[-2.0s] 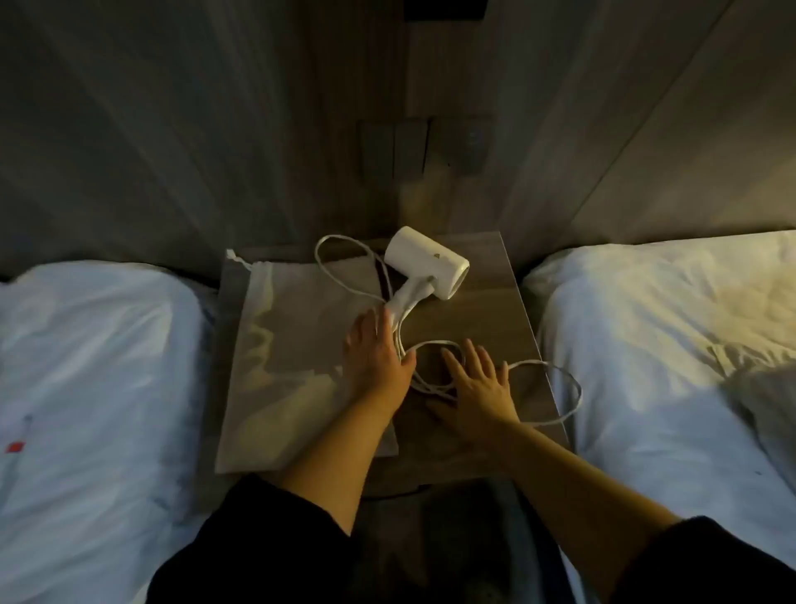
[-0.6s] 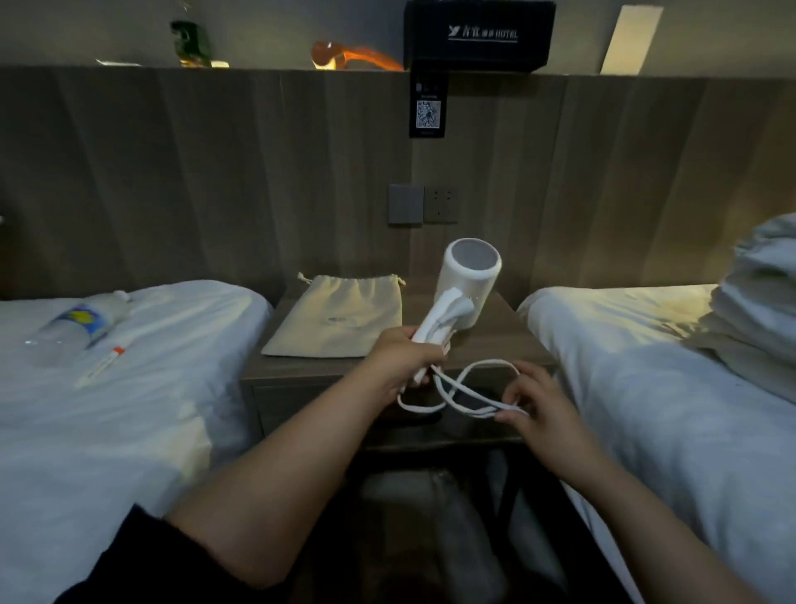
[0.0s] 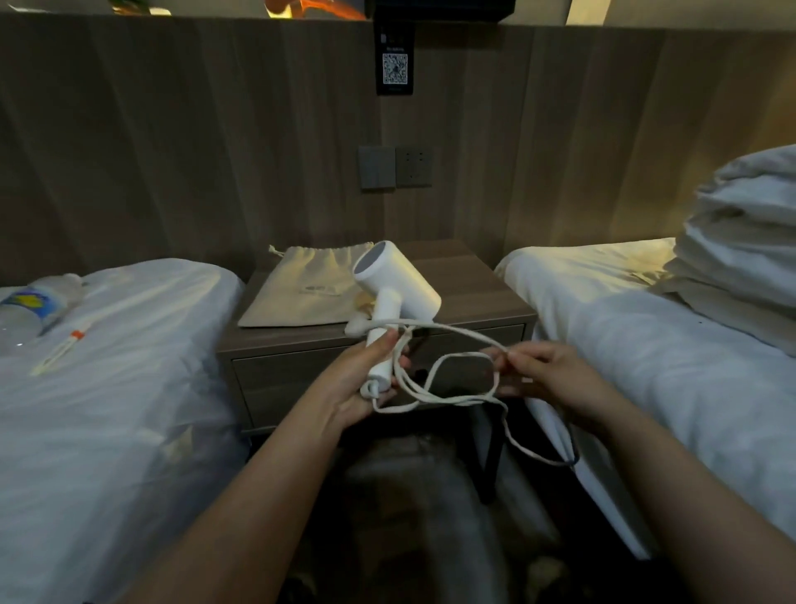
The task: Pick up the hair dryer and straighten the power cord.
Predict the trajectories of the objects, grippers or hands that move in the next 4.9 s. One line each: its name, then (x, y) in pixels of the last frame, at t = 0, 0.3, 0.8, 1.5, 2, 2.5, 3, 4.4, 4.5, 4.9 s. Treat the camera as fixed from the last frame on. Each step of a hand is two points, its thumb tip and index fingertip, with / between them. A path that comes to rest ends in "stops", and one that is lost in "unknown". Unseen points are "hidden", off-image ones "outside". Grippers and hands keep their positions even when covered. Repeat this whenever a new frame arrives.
white hair dryer with cord: (394, 293) (382, 282) (376, 257) (399, 259) (471, 277) (438, 256) (402, 257) (490, 313) (508, 322) (514, 327)
left hand: (399, 333)/(408, 346) (399, 338)/(401, 337) (414, 317)/(402, 305) (419, 341)/(405, 315) (432, 376)/(439, 334) (407, 363)/(415, 329) (392, 348)/(389, 309) (438, 374)/(442, 326) (454, 388)/(462, 347) (444, 345)/(447, 330)
right hand: (503, 355)/(492, 369) (564, 296)/(545, 300) (532, 414)/(513, 414) (524, 323)/(523, 347) (515, 382)/(536, 400) (513, 376)/(504, 397) (537, 357)/(510, 366) (486, 347)/(472, 346) (495, 334)/(482, 332) (503, 339)/(499, 334)

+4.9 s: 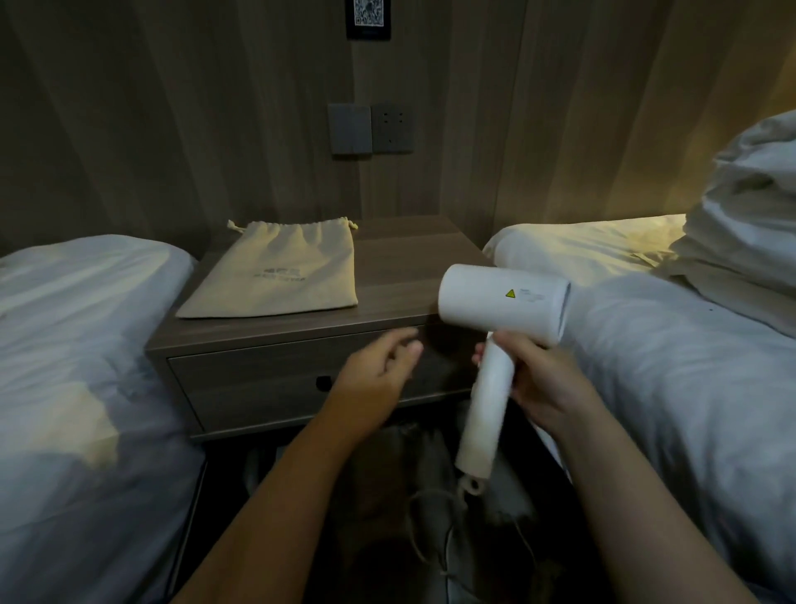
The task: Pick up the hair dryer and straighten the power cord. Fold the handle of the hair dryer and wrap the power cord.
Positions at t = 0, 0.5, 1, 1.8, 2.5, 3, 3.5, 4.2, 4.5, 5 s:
white hair dryer with cord: (502, 318) (421, 403) (397, 382) (409, 378) (433, 382) (458, 438) (428, 385) (410, 321) (403, 308) (408, 345)
left hand: (418, 343)/(422, 323) (445, 403)/(428, 319) (418, 359)/(393, 307) (413, 345)/(389, 324) (430, 347)/(400, 335) (424, 467)/(444, 392) (404, 395)/(403, 356) (370, 315)/(392, 327) (373, 310)/(370, 312) (403, 347)/(382, 323)
right hand: (489, 334)/(484, 328) (447, 413)/(446, 420) (429, 386)/(437, 389) (453, 355)/(449, 373) (476, 334)/(468, 360) (433, 382)/(441, 380) (496, 275)/(470, 309) (457, 366)/(451, 362) (448, 426)/(428, 401) (450, 387)/(417, 386)

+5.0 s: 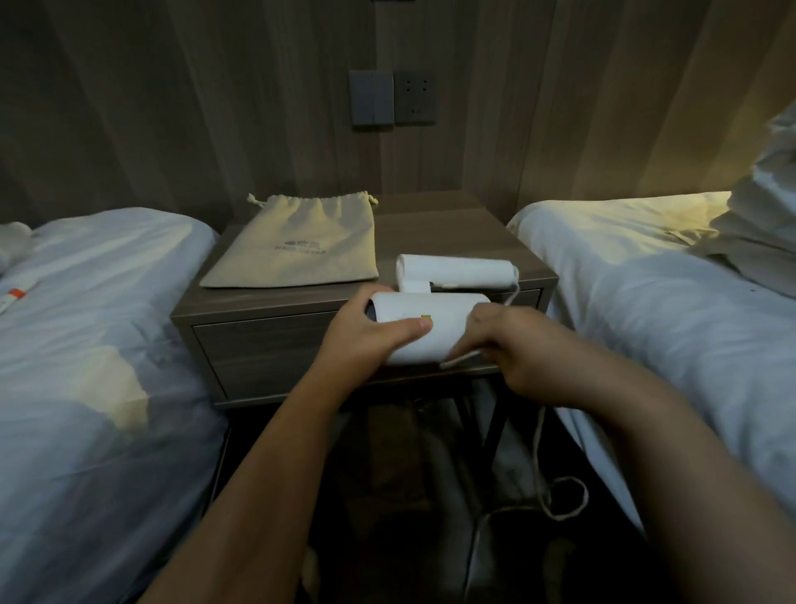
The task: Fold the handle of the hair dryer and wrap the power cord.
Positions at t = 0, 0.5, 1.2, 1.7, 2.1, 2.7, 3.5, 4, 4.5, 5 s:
white hair dryer with cord: (433, 315) (454, 343) (459, 375) (468, 397) (471, 358) (441, 299) (445, 328) (439, 322) (435, 320) (443, 315)
left hand: (428, 317)/(406, 294) (450, 351)/(431, 312) (452, 390)/(443, 339) (440, 396)/(451, 352) (430, 353)/(446, 328) (410, 291)/(407, 292) (411, 297)/(408, 278) (402, 276)/(392, 296) (411, 297)/(399, 301) (414, 287)/(385, 279)
right hand: (475, 358)/(441, 356) (466, 329)/(464, 328) (503, 389)/(520, 390) (518, 331)/(533, 341) (533, 317)/(509, 309) (467, 361)/(460, 335) (469, 313)/(452, 325) (463, 302)/(457, 335) (455, 316)/(442, 337) (451, 322)/(448, 319)

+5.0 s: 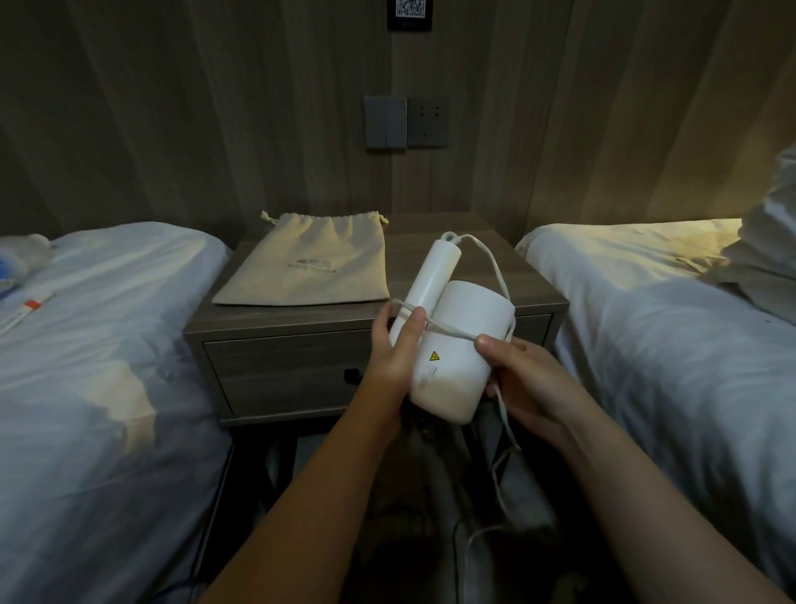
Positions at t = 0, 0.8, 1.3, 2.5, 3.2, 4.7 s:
white hair dryer with cord: (453, 339) (461, 339) (422, 310) (478, 402) (503, 423) (458, 343)
left hand: (425, 310)/(395, 300) (474, 380)/(415, 276) (432, 358)/(381, 252) (457, 443)/(493, 340) (478, 460)/(523, 363) (460, 359)/(408, 304)
right hand: (462, 347)/(458, 343) (471, 353)/(485, 374) (492, 421)/(479, 419) (503, 353)/(549, 346) (517, 347)/(547, 355) (499, 334)/(493, 367)

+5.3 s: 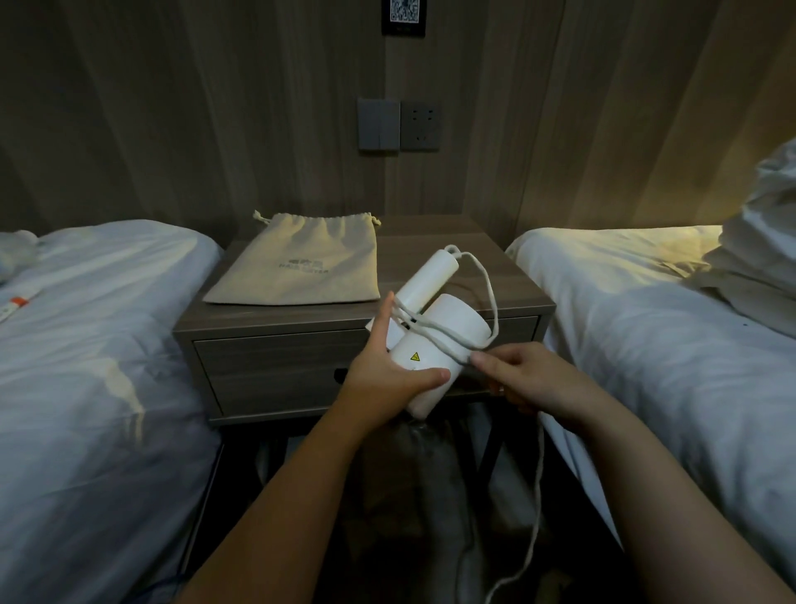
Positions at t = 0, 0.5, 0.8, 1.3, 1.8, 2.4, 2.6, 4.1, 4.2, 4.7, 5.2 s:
white hair dryer with cord: (434, 338) (439, 329) (422, 317) (435, 347) (462, 397) (484, 430) (473, 449) (452, 340) (454, 342) (462, 349) (453, 373)
left hand: (447, 374)/(392, 285) (456, 376)/(402, 275) (433, 366)/(393, 267) (428, 395)/(433, 294) (436, 436)/(469, 334) (457, 469)/(493, 356) (443, 487)/(487, 370) (454, 363)/(412, 305) (462, 368)/(410, 297) (472, 384)/(419, 288) (405, 321)/(413, 307)
right hand: (467, 350)/(473, 377) (489, 365)/(522, 394) (482, 376)/(492, 394) (484, 383)/(452, 369) (484, 379)/(515, 364) (500, 362)/(517, 356) (499, 379)/(517, 383) (502, 302)/(458, 340) (493, 308)/(459, 337) (460, 345)/(454, 344) (481, 353)/(443, 352)

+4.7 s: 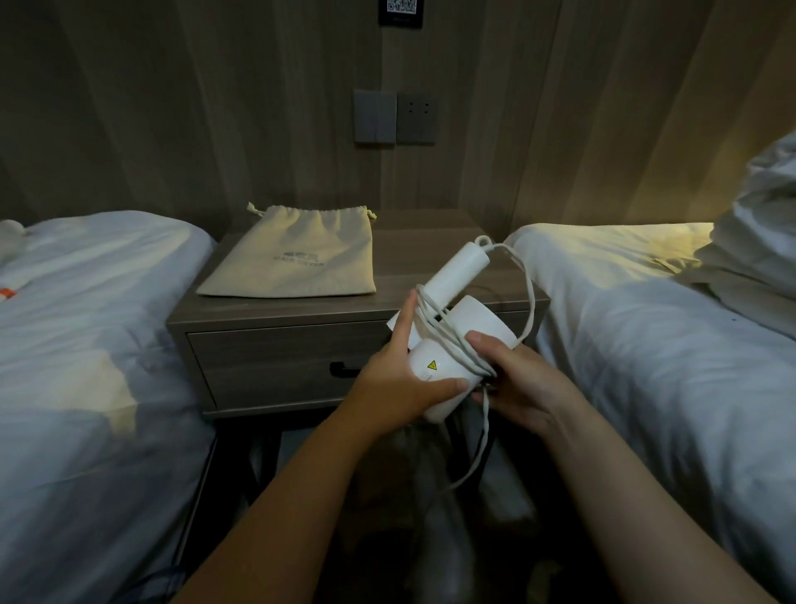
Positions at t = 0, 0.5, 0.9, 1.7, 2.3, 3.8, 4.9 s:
white hair dryer with cord: (458, 341) (449, 365) (441, 362) (428, 359) (459, 335) (429, 304) (434, 334)
left hand: (468, 376)/(416, 281) (402, 313)/(410, 300) (393, 309)/(394, 313) (382, 309)/(388, 316) (482, 398)/(420, 284) (437, 364)/(392, 255) (411, 392)/(424, 288)
right hand: (456, 337)/(450, 336) (477, 345)/(439, 345) (459, 334)/(433, 345) (436, 353)/(430, 339) (465, 326)/(458, 323) (466, 353)/(449, 353) (479, 352)/(476, 362)

